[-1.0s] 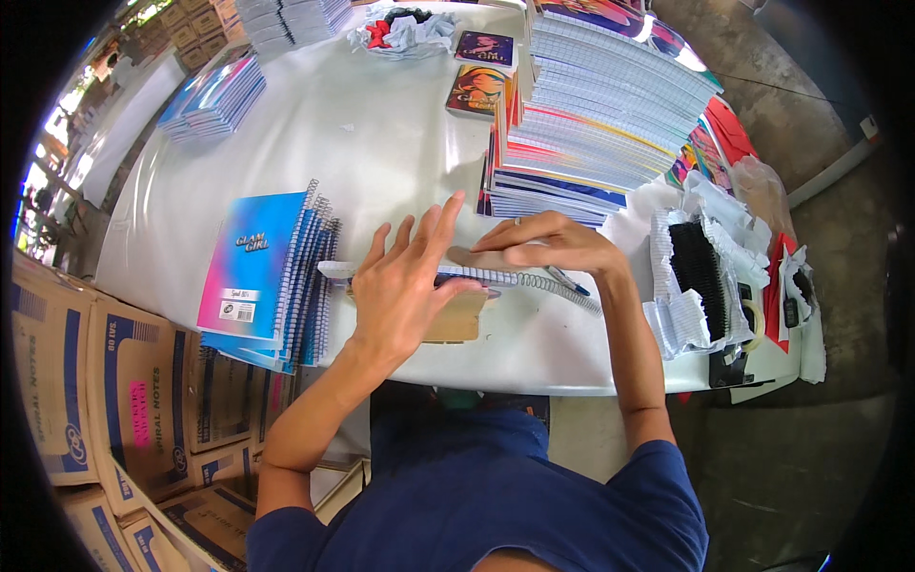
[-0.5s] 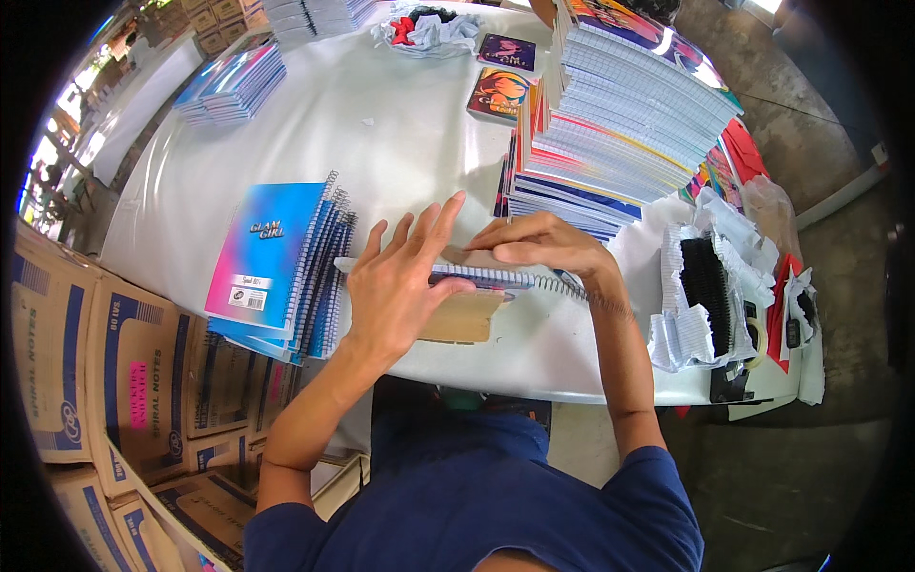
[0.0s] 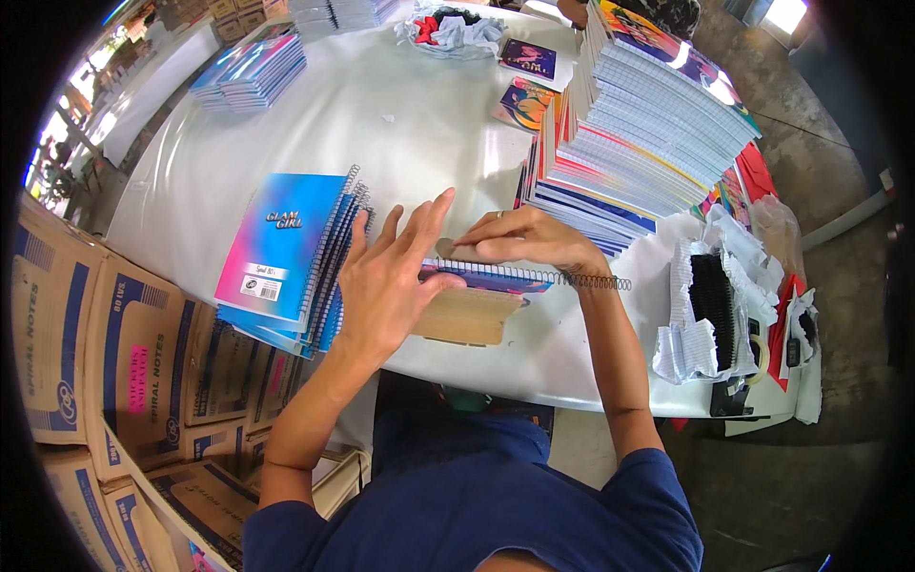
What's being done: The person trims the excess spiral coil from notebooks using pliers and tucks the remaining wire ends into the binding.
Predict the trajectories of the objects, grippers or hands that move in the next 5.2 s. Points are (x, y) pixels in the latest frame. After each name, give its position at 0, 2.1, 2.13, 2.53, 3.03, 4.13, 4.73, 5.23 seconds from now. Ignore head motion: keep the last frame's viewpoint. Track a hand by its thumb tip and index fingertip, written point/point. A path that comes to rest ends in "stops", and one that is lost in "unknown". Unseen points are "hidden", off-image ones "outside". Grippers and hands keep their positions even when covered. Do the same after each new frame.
blue and pink spiral notebook: (455, 277) (431, 266) (435, 267) (432, 258) (425, 256) (255, 264) (272, 263) (277, 263)
blue-handled pliers: (596, 292) (596, 292) (596, 292) (581, 321) (492, 352) (606, 296) stops
tan cardboard stand: (466, 315) (466, 315) (466, 315) (466, 315) (466, 315) (466, 315) (466, 315) (417, 193)
brown square pad: (460, 250) (535, 256) stops
black spiral coil: (529, 276) (470, 298) (477, 291) (478, 263) (479, 261) hidden hidden hidden
left hand: (454, 285)/(449, 191) (442, 348)/(456, 281) (447, 341)/(457, 276) (466, 305)/(464, 255) (443, 303)/(463, 252) (237, 195)/(248, 185) (233, 218)/(260, 213) (238, 222)/(263, 243)
right hand: (496, 244)/(473, 245) (562, 301)/(568, 262) (566, 298)/(571, 262) (566, 319)/(565, 290) (489, 350)/(471, 346) (294, 279)/(273, 262) (355, 260)/(358, 203) (412, 163)/(412, 139)

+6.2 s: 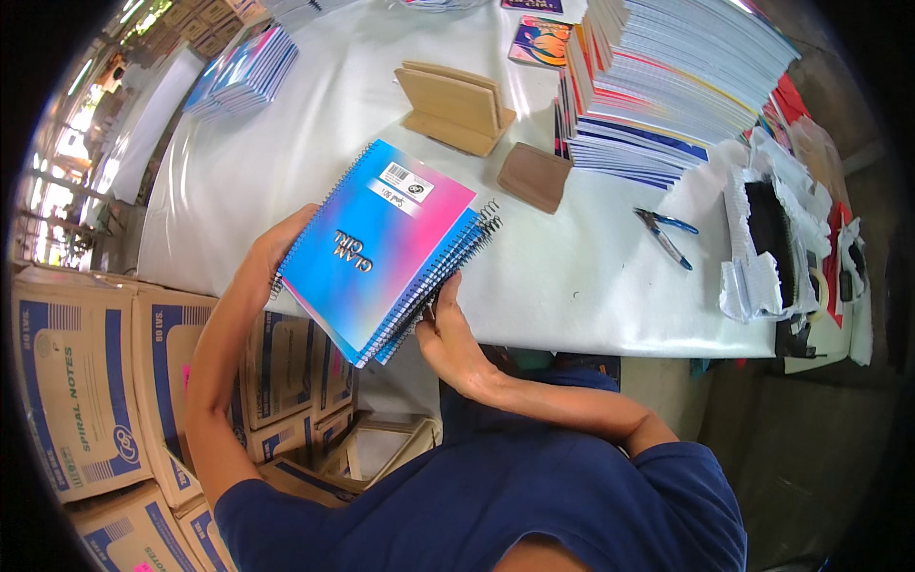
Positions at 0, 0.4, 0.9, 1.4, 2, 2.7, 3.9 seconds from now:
blue and pink spiral notebook: (375, 243) (381, 252) (381, 252) (351, 237) (348, 250) (370, 249) (367, 251)
stack of blue and pink spiral notebooks: (389, 260) (396, 268) (396, 268) (384, 258) (391, 264) (407, 265) (398, 265)
blue-handled pliers: (662, 232) (662, 232) (662, 232) (662, 232) (649, 224) (488, 266) (450, 264)
left hand: (343, 209)/(357, 229) (192, 289)/(175, 274) (204, 287)/(196, 256) (295, 176)/(312, 195) (423, 235)/(413, 194) (433, 209)/(477, 181) (436, 212)/(484, 178)
right hand: (423, 315)/(446, 264) (480, 149)/(480, 164) (423, 286)/(422, 218) (358, 303)/(351, 256) (644, 239)/(655, 221) (502, 236)/(457, 276) (469, 227)/(421, 285)

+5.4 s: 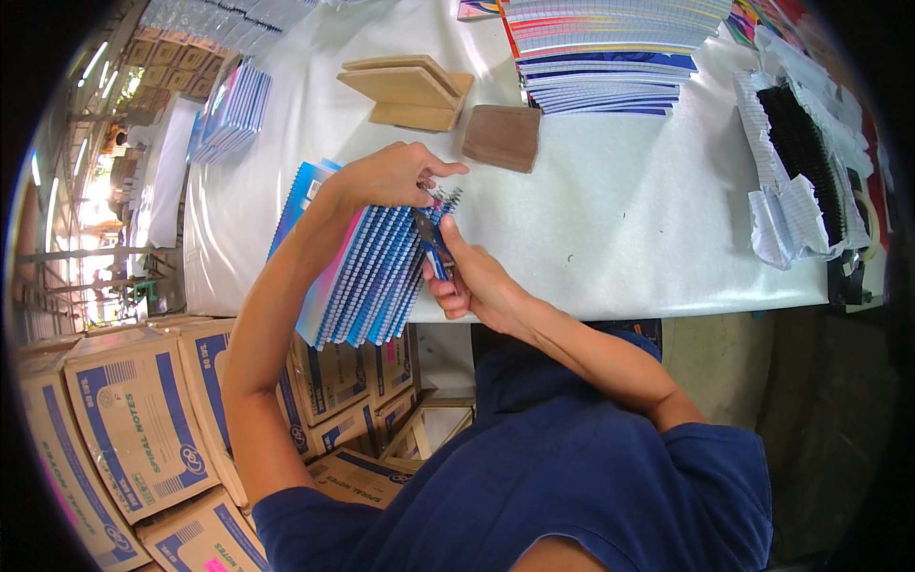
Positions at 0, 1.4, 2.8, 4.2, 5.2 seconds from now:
blue-handled pliers: (433, 246) (445, 254) (455, 248) (467, 234) (631, 189)
left hand: (426, 202)/(464, 168) (432, 207)/(465, 172) (438, 198)/(466, 179) (444, 195)/(459, 172) (492, 236)/(467, 187)
right hand: (452, 212)/(428, 277) (459, 214)/(435, 277) (464, 211)/(448, 271) (470, 197)/(457, 246) (542, 218)/(537, 205)

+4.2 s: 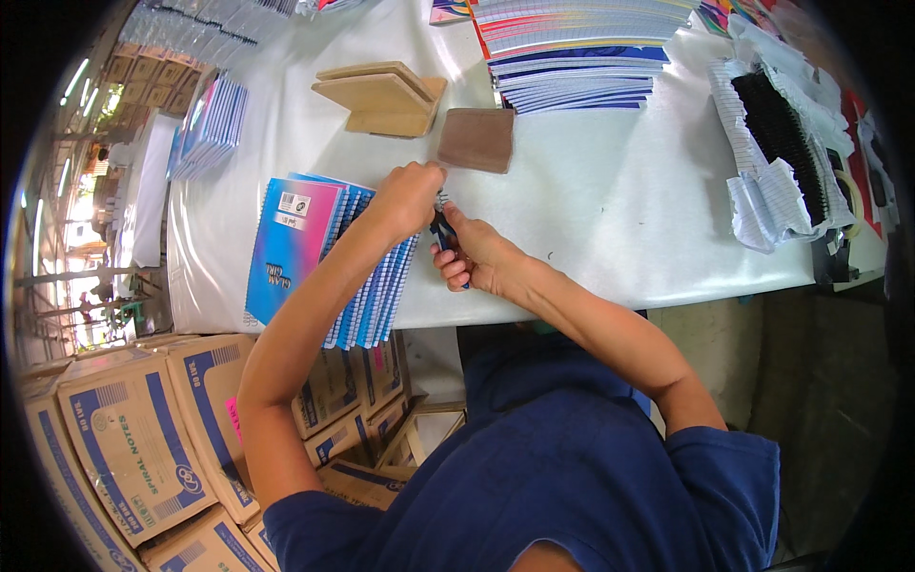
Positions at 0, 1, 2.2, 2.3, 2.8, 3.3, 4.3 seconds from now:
blue and pink spiral notebook: (290, 249) (292, 253) (292, 257) (297, 257) (302, 227) (278, 227) (283, 220)
stack of blue and pink spiral notebooks: (337, 263) (335, 262) (338, 259) (338, 256) (335, 241) (309, 248) (317, 240)
blue-handled pliers: (446, 239) (606, 183) (606, 183) (590, 171) (577, 212) (296, 235) (341, 228)
left hand: (421, 202)/(435, 178) (470, 239)/(442, 192) (384, 310)/(322, 332) (389, 309)/(323, 330) (369, 309)/(303, 331) (303, 249)/(283, 231) (330, 252)/(295, 225)
right hand: (446, 202)/(437, 251) (519, 218)/(513, 206) (607, 210)/(627, 169) (598, 204)/(611, 165) (588, 226)/(559, 200) (327, 208)/(300, 231) (383, 214)/(348, 212)

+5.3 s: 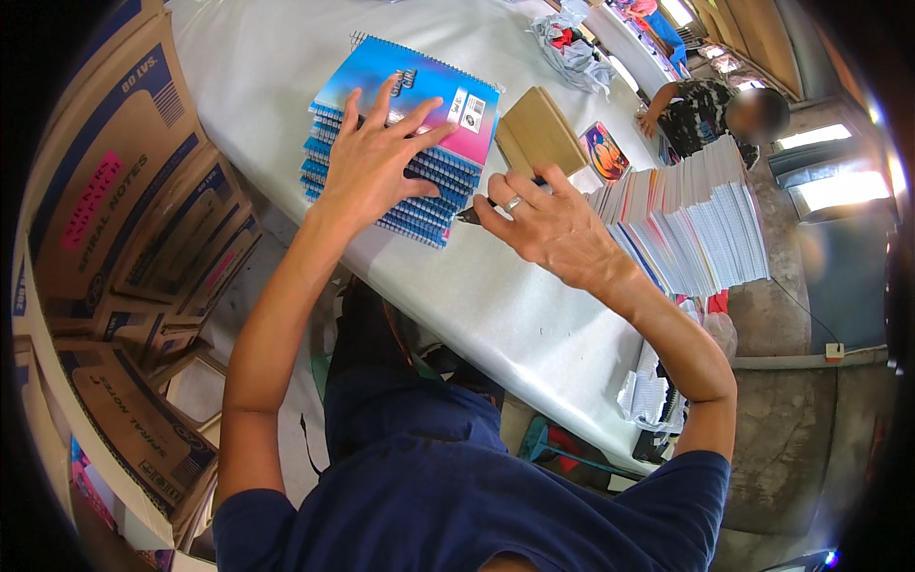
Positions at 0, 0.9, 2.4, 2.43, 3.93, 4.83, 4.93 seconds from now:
blue-handled pliers: (489, 209) (478, 217) (471, 216) (472, 216) (461, 234) (476, 227) (473, 231)
left hand: (429, 189)/(452, 128) (423, 200)/(454, 133) (422, 215)/(456, 138) (421, 214)/(454, 139) (413, 233)/(451, 150) (412, 238)/(450, 156) unknown
right hand: (520, 221)/(494, 203) (512, 239)/(497, 220) (492, 224)/(471, 213) (492, 224)/(471, 213) (479, 250)/(476, 247) (492, 238)/(472, 233) (489, 239)/(471, 234)

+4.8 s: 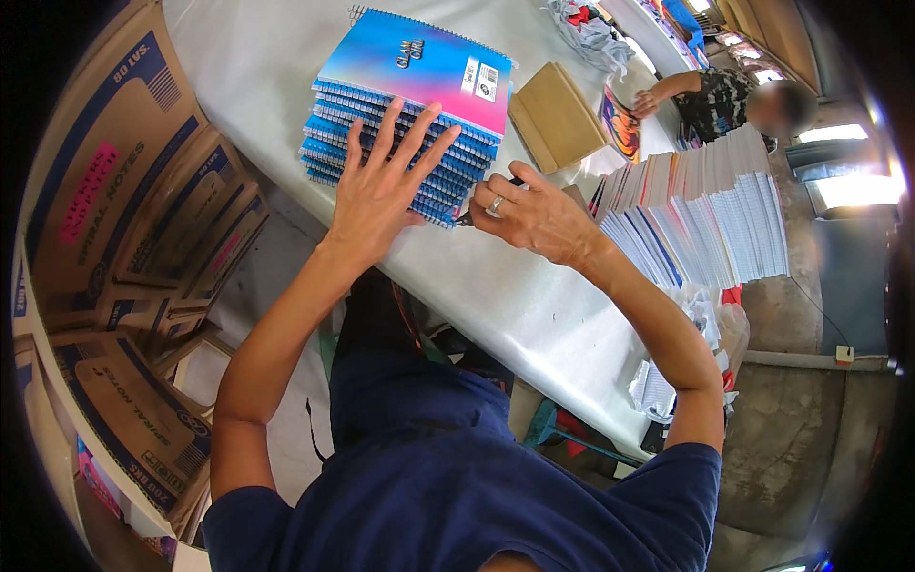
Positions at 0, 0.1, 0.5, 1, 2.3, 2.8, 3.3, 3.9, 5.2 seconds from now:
blue and pink spiral notebook: (416, 69) (416, 69) (417, 70) (417, 69) (431, 158) (433, 165) (402, 106) stops
stack of blue and pink spiral notebooks: (403, 122) (403, 122) (403, 122) (402, 120) (407, 174) (415, 174) (404, 135) (404, 141) (412, 147)
blue-handled pliers: (486, 206) (483, 209) (482, 211) (508, 241) (558, 257) stops
right hand: (502, 218)/(482, 213) (500, 218)/(481, 213) (497, 222)/(480, 218) (511, 264)/(520, 240) (468, 223)/(426, 211) (390, 285)/(412, 233) (347, 214)/(374, 142) (485, 119)/(478, 141) (546, 274)/(551, 258)

